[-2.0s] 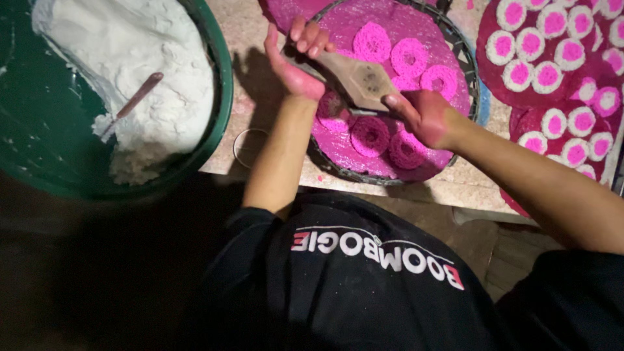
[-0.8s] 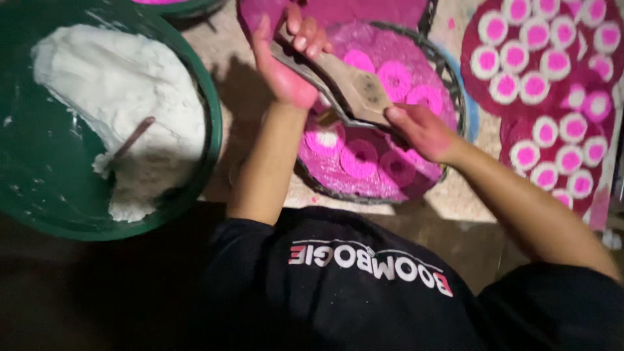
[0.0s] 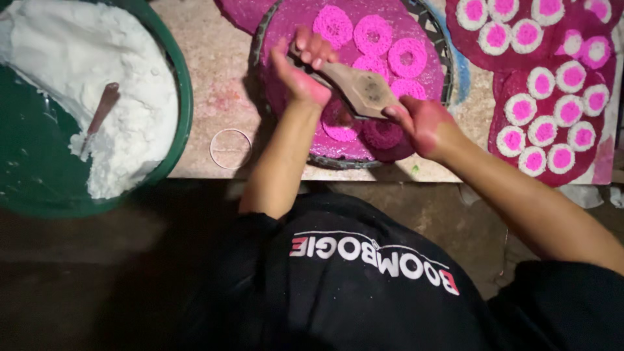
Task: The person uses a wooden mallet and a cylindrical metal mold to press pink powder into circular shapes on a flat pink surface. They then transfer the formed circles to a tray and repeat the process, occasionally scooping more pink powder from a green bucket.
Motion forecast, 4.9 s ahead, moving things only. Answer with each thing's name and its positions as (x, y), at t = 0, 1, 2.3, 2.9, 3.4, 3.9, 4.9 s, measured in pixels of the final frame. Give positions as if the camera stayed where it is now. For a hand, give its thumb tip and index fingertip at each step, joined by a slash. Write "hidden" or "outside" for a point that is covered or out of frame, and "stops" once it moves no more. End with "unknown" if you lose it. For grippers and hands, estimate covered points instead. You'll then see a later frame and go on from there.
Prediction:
wooden dough press with brass cylinder: (363, 92) (400, 101) (527, 110) (539, 131) (247, 195) (146, 330) outside
round woven tray with pink liner and dough rings: (353, 73) (353, 73) (335, 74) (348, 91) (359, 95) (342, 77) (342, 77)
left hand: (280, 35)/(299, 49) (334, 35)/(347, 49) (292, 149)/(262, 124) (272, 36)/(270, 6) (259, 194)/(271, 148) (122, 269)/(152, 245) outside
right hand: (387, 113)/(395, 114) (425, 117)/(423, 118) (482, 144)/(462, 155) (495, 156)/(476, 160) (305, 218)/(311, 166) outside/(172, 288) outside/(21, 112)

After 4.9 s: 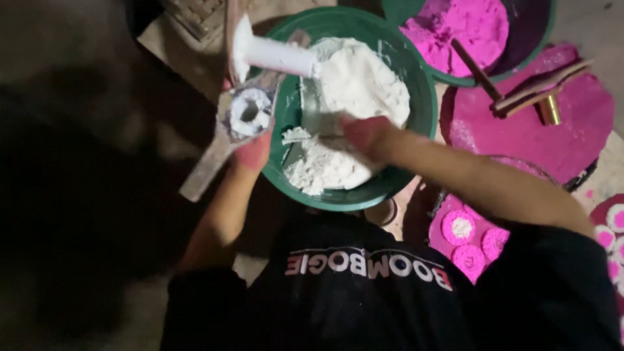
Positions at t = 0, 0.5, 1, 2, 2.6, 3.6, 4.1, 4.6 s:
wooden dough press with brass cylinder: (250, 107) (258, 111) (260, 108) (373, 129) (382, 133) (351, 86) (351, 78) (378, 107)
wooden-handled spatula knife: (317, 137) hidden hidden hidden (402, 151) (393, 119) (381, 122) (395, 144)
left hand: (272, 115)/(250, 90) (277, 112)/(247, 85) (276, 108)/(250, 79) (380, 138)/(385, 102) (394, 144)/(398, 104) (367, 81)/(344, 31) (368, 78)/(335, 14) (381, 147)/(402, 131)
right hand: (335, 126)/(337, 125) (340, 79)/(322, 72) (326, 122)/(319, 121) (439, 149)/(414, 130) (431, 170)/(427, 154) (403, 155)/(402, 117) (391, 152)/(393, 126) (441, 139)/(437, 112)

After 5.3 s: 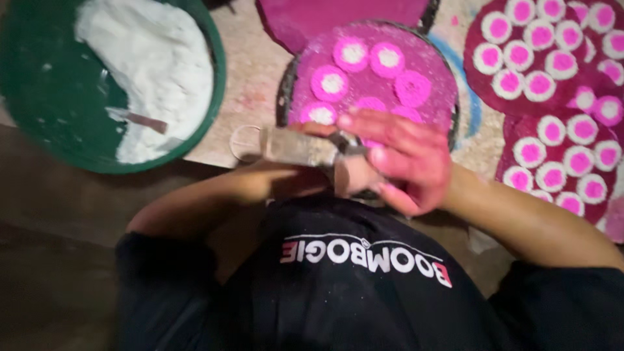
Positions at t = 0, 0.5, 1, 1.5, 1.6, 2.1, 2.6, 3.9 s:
wooden dough press with brass cylinder: (336, 158) (380, 114) (508, 85) (385, 142) (391, 137) (389, 108) (381, 109) (422, 100)
round woven tray with pink liner and dough rings: (369, 102) (366, 108) (375, 114) (402, 104) stops
left hand: (325, 173)/(337, 140) (328, 126)/(315, 90) (300, 132)/(292, 100) (310, 73)/(361, 37) (321, 74)/(361, 35) (312, 41)/(331, 39) (311, 37)/(335, 39) unknown
right hand: (372, 176)/(371, 151) (426, 185)/(400, 152) (485, 162)/(465, 120) (429, 154)/(389, 177) (435, 150)/(395, 173) (424, 124)/(419, 143) (415, 129)/(401, 148) (462, 114)/(449, 144)

